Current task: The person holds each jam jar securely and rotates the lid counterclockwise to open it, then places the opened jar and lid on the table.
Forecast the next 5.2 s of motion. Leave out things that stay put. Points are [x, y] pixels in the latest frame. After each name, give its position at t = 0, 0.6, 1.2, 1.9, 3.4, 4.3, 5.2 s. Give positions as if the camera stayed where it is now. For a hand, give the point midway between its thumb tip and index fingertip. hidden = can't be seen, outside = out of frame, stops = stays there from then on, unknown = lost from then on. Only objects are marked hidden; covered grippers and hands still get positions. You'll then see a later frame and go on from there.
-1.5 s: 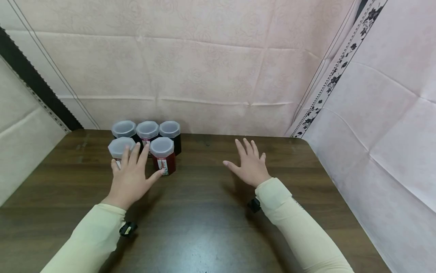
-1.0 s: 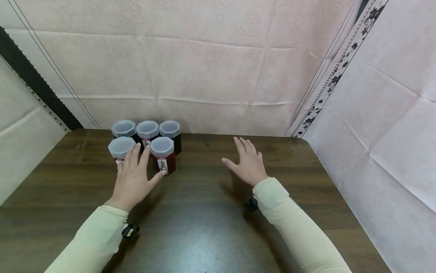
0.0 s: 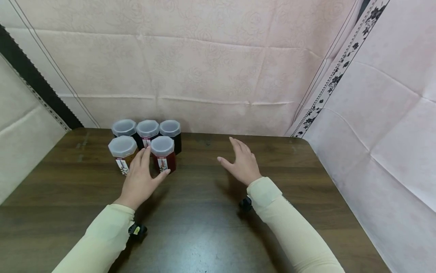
translucent plastic jar lid: [162, 145] [162, 145] [162, 145] [162, 145] [162, 146] [163, 146] [171, 148]
left hand: [157, 158] [156, 158] [155, 158] [157, 157] [163, 157] [164, 155] [171, 158]

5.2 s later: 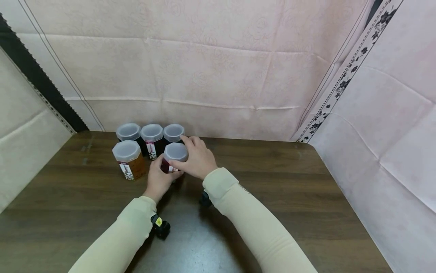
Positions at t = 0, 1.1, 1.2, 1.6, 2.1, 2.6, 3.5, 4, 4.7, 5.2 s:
red jam jar: [174, 165] [181, 167] [181, 168] [182, 169] [183, 170] [185, 171] [187, 174] [189, 182] stops
translucent plastic jar lid: [175, 152] [183, 155] [183, 155] [185, 156] [186, 158] [189, 159] [191, 160] [190, 165] [193, 164] [194, 166]
left hand: [175, 163] [183, 164] [183, 164] [183, 165] [185, 167] [188, 169] [188, 171] stops
right hand: [174, 149] [176, 152] [176, 153] [177, 156] [179, 157] [180, 157] [181, 160] [179, 165] [182, 165] [183, 167]

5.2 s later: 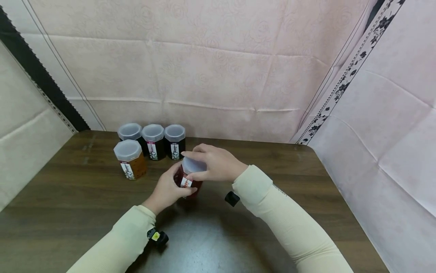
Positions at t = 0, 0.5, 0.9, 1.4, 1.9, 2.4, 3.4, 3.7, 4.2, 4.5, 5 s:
red jam jar: [190, 179] [190, 181] [191, 181] [193, 183] [193, 184] [195, 185] [196, 174] [196, 172] [197, 169] [197, 167] [198, 161]
translucent plastic jar lid: [194, 165] [194, 167] [196, 168] [199, 171] [200, 173] [209, 160] [216, 154] [220, 154] [225, 151] [228, 151] [231, 149]
left hand: [190, 174] [190, 176] [192, 176] [193, 178] [193, 181] [192, 181] [194, 173] [194, 171] [194, 168] [194, 167] [196, 161]
right hand: [183, 166] [185, 168] [187, 169] [190, 171] [191, 175] [199, 161] [210, 153] [216, 151] [222, 149] [224, 149] [227, 148]

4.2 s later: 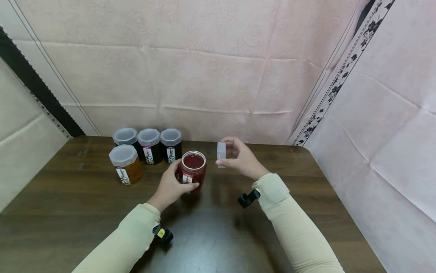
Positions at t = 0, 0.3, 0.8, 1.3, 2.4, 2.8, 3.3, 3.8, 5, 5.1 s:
red jam jar: [193, 172] [193, 170] [194, 164] [195, 161] [198, 155] [198, 153] [199, 152] [201, 151] [202, 146] [202, 146]
translucent plastic jar lid: [221, 154] [224, 153] [227, 152] [228, 152] [231, 152] stops
left hand: [191, 171] [191, 170] [192, 164] [193, 160] [196, 155] [196, 152] [197, 150] [198, 150] [200, 145] unknown
right hand: [218, 151] [220, 151] [223, 150] [223, 149] [228, 148] [228, 148] [228, 148] [229, 149] [233, 147] [233, 147]

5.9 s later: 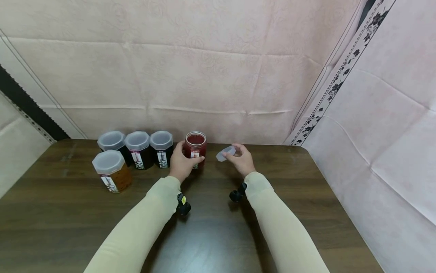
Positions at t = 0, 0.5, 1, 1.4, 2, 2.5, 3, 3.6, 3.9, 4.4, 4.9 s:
red jam jar: [196, 149] [196, 148] [195, 144] stops
translucent plastic jar lid: [226, 153] [226, 152] [225, 151] [224, 149] [223, 148] [221, 149] [221, 150] stops

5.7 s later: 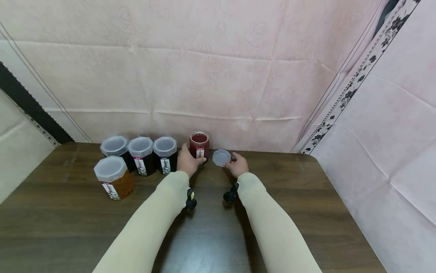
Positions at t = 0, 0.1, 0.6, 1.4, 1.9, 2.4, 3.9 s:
left hand: [195, 150] [195, 151] [197, 156] [192, 163] [195, 166] [189, 169] [171, 177]

